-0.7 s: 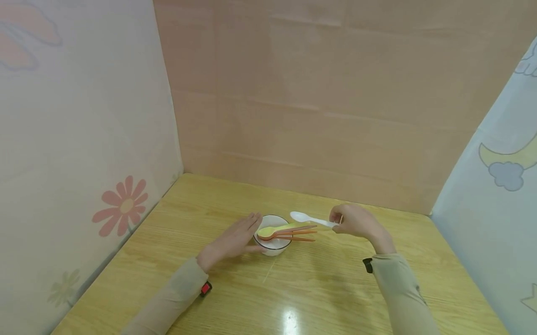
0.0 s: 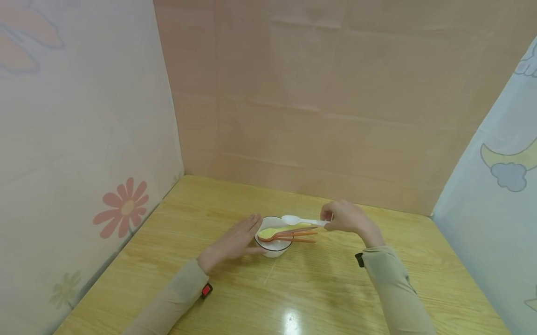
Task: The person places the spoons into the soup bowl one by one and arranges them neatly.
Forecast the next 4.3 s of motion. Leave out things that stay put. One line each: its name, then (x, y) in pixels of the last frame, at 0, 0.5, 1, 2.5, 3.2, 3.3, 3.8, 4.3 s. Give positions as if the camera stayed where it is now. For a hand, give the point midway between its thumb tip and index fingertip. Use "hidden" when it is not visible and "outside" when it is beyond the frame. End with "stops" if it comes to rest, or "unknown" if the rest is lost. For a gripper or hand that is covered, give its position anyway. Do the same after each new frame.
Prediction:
white plastic spoon: (304, 221) (300, 221) (295, 221) (283, 224) (280, 228) stops
right hand: (330, 227) (327, 225) (320, 224) (309, 222) (306, 225) (305, 225) (304, 222) (309, 223)

